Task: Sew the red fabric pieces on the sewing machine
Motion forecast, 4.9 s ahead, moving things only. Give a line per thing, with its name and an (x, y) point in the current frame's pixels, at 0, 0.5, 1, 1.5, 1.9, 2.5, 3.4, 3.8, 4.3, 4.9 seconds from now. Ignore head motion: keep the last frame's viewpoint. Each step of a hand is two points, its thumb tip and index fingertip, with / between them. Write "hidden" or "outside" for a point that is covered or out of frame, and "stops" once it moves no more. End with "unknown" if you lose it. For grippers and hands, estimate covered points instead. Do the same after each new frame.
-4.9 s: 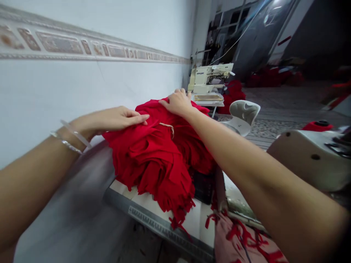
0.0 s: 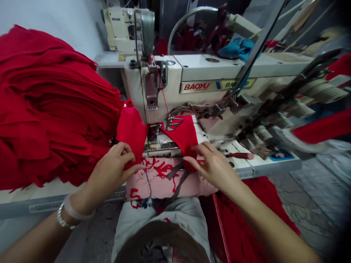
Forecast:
red fabric piece: (156, 131) (156, 135) (161, 132) (157, 136) (156, 135) (157, 135) (157, 134) (157, 133) (156, 132) (141, 127)
left hand: (143, 166)/(134, 165) (134, 165)/(129, 170) (124, 161)/(121, 161) (150, 145)/(158, 141) (144, 152)/(152, 142) (144, 151)/(153, 143) (142, 150)/(151, 142) (142, 150)/(152, 143) (143, 147)/(150, 143) (89, 138)/(88, 138)
right hand: (185, 157)/(189, 155) (204, 164)/(200, 161) (265, 135)/(259, 139) (163, 152)/(159, 144) (161, 151)/(157, 143) (160, 153)/(154, 145) (159, 150)/(154, 142) (158, 146)/(153, 142) (162, 149)/(157, 143) (169, 151)/(165, 146)

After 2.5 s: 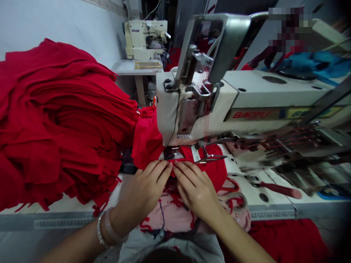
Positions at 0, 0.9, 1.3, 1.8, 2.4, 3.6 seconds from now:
red fabric piece: (175, 156) (176, 154) (176, 153) (175, 151) (161, 149) (169, 153)
left hand: (160, 176)/(170, 164) (158, 173)/(168, 162) (157, 172)/(169, 163) (159, 170)/(167, 165) (102, 162)/(101, 158) (164, 176)/(170, 163)
right hand: (179, 179)/(172, 168) (178, 175)/(171, 163) (176, 170)/(171, 163) (182, 175)/(176, 166) (194, 182)/(190, 176) (177, 177)/(172, 165)

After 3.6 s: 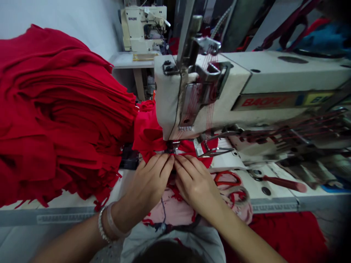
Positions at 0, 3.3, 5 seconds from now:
red fabric piece: (170, 148) (165, 139) (176, 154)
left hand: (165, 171)/(171, 158) (108, 134)/(120, 114) (146, 181)/(155, 167)
right hand: (178, 172)/(173, 160) (223, 145)/(227, 145) (179, 177)/(172, 173)

